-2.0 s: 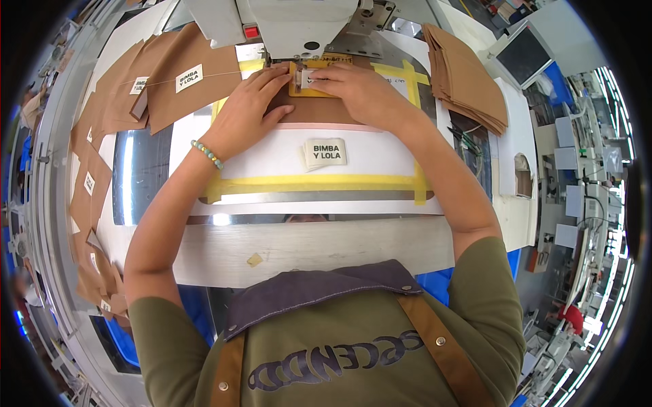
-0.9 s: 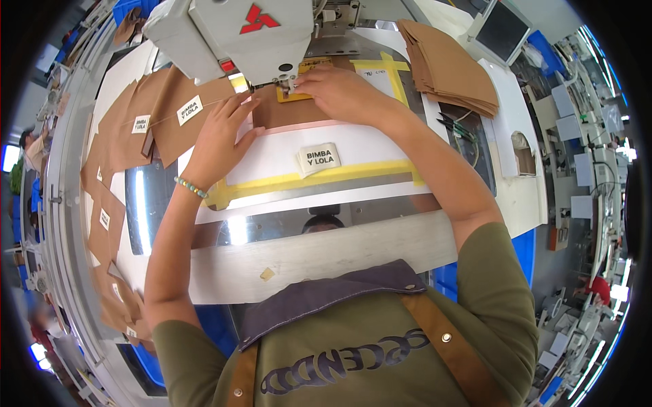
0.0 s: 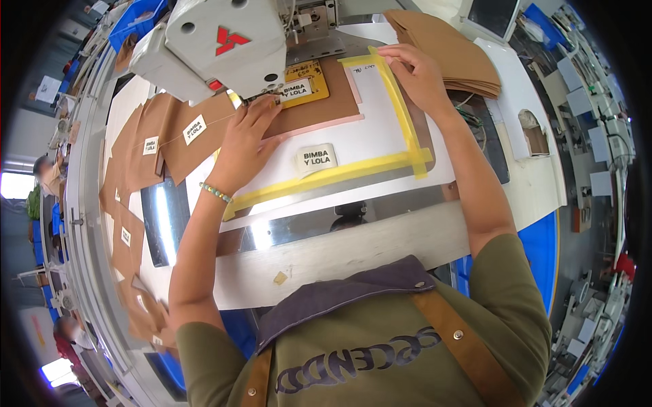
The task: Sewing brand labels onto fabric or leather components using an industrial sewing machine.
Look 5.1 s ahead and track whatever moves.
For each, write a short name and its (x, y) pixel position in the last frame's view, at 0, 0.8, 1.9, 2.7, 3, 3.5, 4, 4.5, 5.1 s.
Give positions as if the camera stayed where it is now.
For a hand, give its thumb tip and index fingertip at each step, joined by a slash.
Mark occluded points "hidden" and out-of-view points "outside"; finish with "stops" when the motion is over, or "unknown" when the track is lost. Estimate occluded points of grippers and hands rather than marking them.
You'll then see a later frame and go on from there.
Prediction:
brown fabric panel: (304, 100) (285, 119) (283, 106) (303, 110) (289, 123) (219, 130) (219, 130) (219, 130) (216, 125)
brown fabric panel with label: (195, 130) (195, 130) (195, 130) (195, 130) (201, 150) (162, 167) (160, 184) (150, 182) (148, 179)
white BIMBA Y LOLA label: (296, 91) (276, 108) (271, 97) (271, 97) (278, 124) (220, 133) (220, 133) (220, 133) (212, 124)
left hand: (278, 136)/(278, 105) (278, 134)/(280, 112) (246, 134)/(237, 102) (261, 129)/(261, 120) (240, 162)/(239, 154) (165, 148)/(155, 136) (153, 172)/(148, 196) (129, 189)/(120, 195) (198, 143)/(186, 118)
right hand: (388, 60)/(381, 55) (385, 66)/(378, 60) (368, 84)/(357, 76) (355, 128)/(360, 115) (368, 122)/(367, 119) (440, 89)/(437, 83) (463, 89)/(462, 84) (452, 89)/(448, 72) (445, 78)/(443, 70)

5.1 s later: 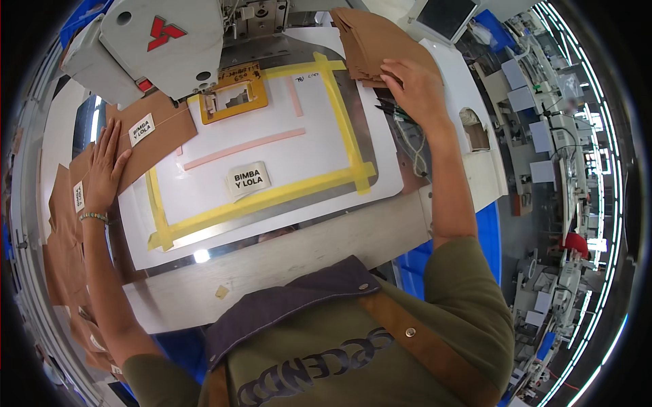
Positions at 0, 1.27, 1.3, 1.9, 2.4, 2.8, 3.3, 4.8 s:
brown fabric panel: (146, 130) (145, 131) (145, 131) (145, 131) (145, 131) (141, 116) (120, 135) (119, 138)
brown fabric panel: (382, 49) (315, 74) (313, 75) (264, 96) (241, 113) (239, 110) (235, 114) (231, 116)
white BIMBA Y LOLA label: (142, 129) (142, 130) (142, 130) (142, 130) (142, 130) (143, 120) (117, 140) (116, 140)
left hand: (128, 151)/(117, 123) (275, 121)/(282, 111) (272, 120)/(280, 112) (212, 150)/(220, 136) (191, 160)/(198, 142) (150, 146)/(135, 118) (102, 180)/(102, 174) (206, 184)/(193, 146)
right hand: (386, 77)/(385, 69) (364, 85)/(349, 69) (375, 77)/(360, 60) (398, 71)/(382, 41) (299, 157)/(291, 122) (300, 151)/(292, 116) (300, 154)/(290, 119) (307, 159)/(293, 120)

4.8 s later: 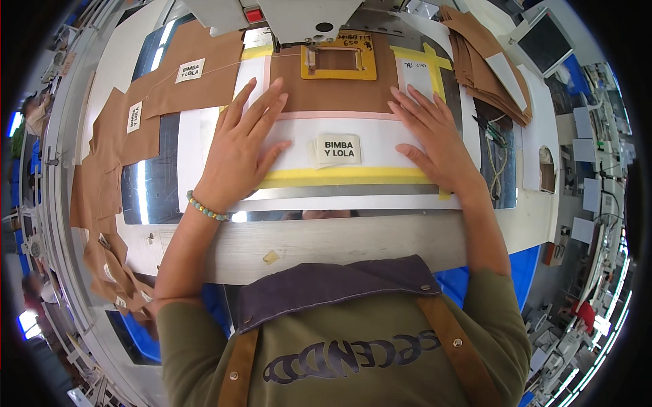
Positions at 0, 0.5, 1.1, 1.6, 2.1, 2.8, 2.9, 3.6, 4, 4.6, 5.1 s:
white BIMBA Y LOLA label: (339, 149) (339, 149) (339, 144) (341, 143) (341, 61) (335, 63) (335, 64) (333, 64) (333, 64) (332, 61) (332, 51)
left hand: (284, 140)/(282, 98) (281, 143)/(282, 103) (327, 161)/(330, 130) (326, 156)/(332, 129) (317, 143)/(330, 110) (318, 102)/(324, 70) (318, 102)/(324, 69) (302, 94)/(306, 64) (292, 94)/(294, 64) (286, 97)/(292, 68) (285, 97)/(291, 69)
right hand: (396, 147)/(391, 103) (395, 146)/(392, 105) (357, 158)/(359, 133) (355, 139)/(360, 134) (348, 49)/(349, 46) (343, 52)/(346, 50) (342, 54)/(344, 51) (361, 82)/(335, 70) (358, 80)/(328, 71) (352, 78)/(329, 67) (344, 72)/(329, 58)

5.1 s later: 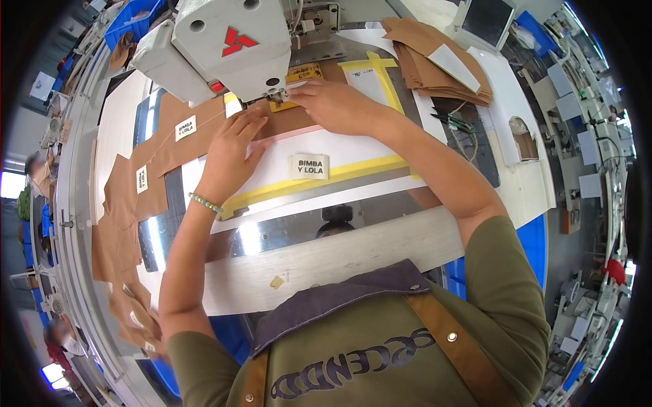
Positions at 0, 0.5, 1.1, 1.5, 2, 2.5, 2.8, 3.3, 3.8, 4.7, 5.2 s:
brown fabric panel: (187, 127) (187, 127) (187, 127) (187, 127) (187, 127) (187, 127) (187, 127) (187, 127) (155, 146) (149, 153) (149, 153)
brown fabric panel: (297, 112) (301, 106) (280, 121) (278, 121) (280, 113) (283, 109) (277, 112) (302, 115) (206, 135) (196, 135) (196, 135)
brown fabric panel: hidden hidden hidden hidden hidden hidden hidden hidden hidden (365, 72) (372, 106)
brown fabric panel with white underside: (442, 56) (442, 56) (442, 56) (442, 56) (442, 56) (442, 56) (442, 56) (442, 56) (442, 56) (412, 57) (400, 87)
white BIMBA Y LOLA label: (185, 128) (185, 128) (185, 128) (185, 128) (185, 128) (185, 128) (185, 128) (185, 128) (156, 153) (147, 153) (147, 153)
white BIMBA Y LOLA label: (295, 93) (295, 94) (273, 110) (272, 111) (271, 104) (269, 102) (269, 102) (269, 102) (203, 137) (193, 134) (193, 134)
left hand: (264, 143)/(263, 118) (275, 139)/(273, 107) (278, 139)/(277, 115) (274, 139)/(277, 115) (272, 130)/(275, 107) (244, 132)/(235, 107) (233, 149)/(229, 116) (257, 132)/(262, 116) (170, 170)/(174, 160) (340, 175)/(350, 128) (337, 150)/(341, 141)
right hand: (310, 108)/(295, 99) (381, 62)/(374, 55) (381, 64)/(372, 57) (380, 66)/(373, 60) (379, 70)/(372, 64) (361, 84)/(354, 75) (324, 123)/(319, 105) (349, 134)/(353, 115) (376, 112)/(375, 110) (436, 55)/(425, 48) (425, 81)/(411, 75)

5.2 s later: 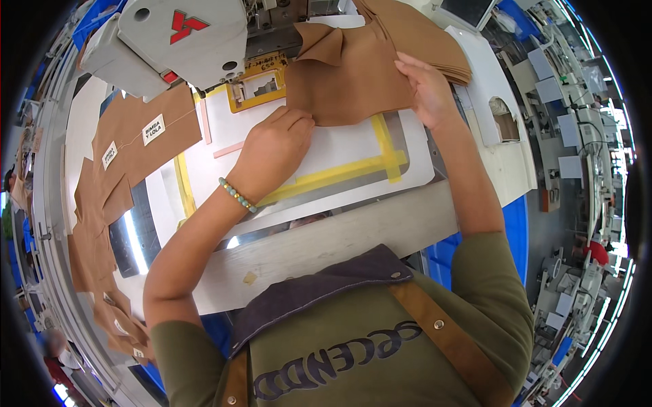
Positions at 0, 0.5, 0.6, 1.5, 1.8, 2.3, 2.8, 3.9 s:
brown fabric panel: (341, 86) (348, 87) (344, 92) (330, 98) (298, 88) (265, 97) (265, 104) (261, 104)
brown fabric panel with white underside: (372, 66) (423, 42) (415, 29) (414, 39) stops
left hand: (304, 134)/(308, 125) (294, 139)/(296, 133) (291, 138)/(295, 132) (281, 159)/(294, 143) (253, 150)/(262, 136) (223, 154)/(222, 132) (222, 170)/(224, 142) (212, 165)/(216, 142)
right hand: (399, 60)/(384, 53) (457, 11)/(443, 1) (460, 21)/(454, 13) (369, 138)/(350, 118) (350, 111)/(332, 86) (337, 117)/(324, 86) (331, 134)/(320, 97) (334, 135)/(322, 104)

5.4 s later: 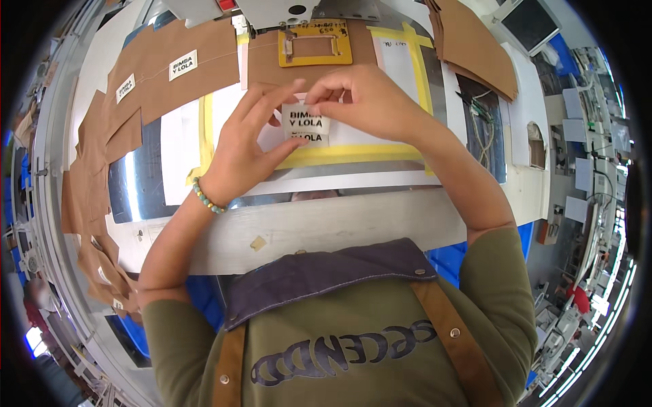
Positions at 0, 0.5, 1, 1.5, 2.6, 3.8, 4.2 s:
brown fabric panel: (311, 59) (314, 65) (316, 70) (312, 69) (309, 50) (295, 62) (289, 63)
white BIMBA Y LOLA label: (305, 118) (313, 46) (313, 49) (308, 48) (307, 35) (276, 52) (281, 50)
left hand: (302, 142)/(302, 85) (282, 92)/(292, 59) (293, 82)/(298, 55) (269, 75)/(272, 51) (257, 78)/(258, 50) (268, 87)/(273, 59) (275, 83)/(282, 57)
right hand: (317, 110)/(310, 102) (318, 35)/(319, 33) (335, 49)/(330, 46) (337, 61)/(307, 52) (318, 50)/(297, 43) (433, 24)/(435, 15) (405, 53)/(403, 46)

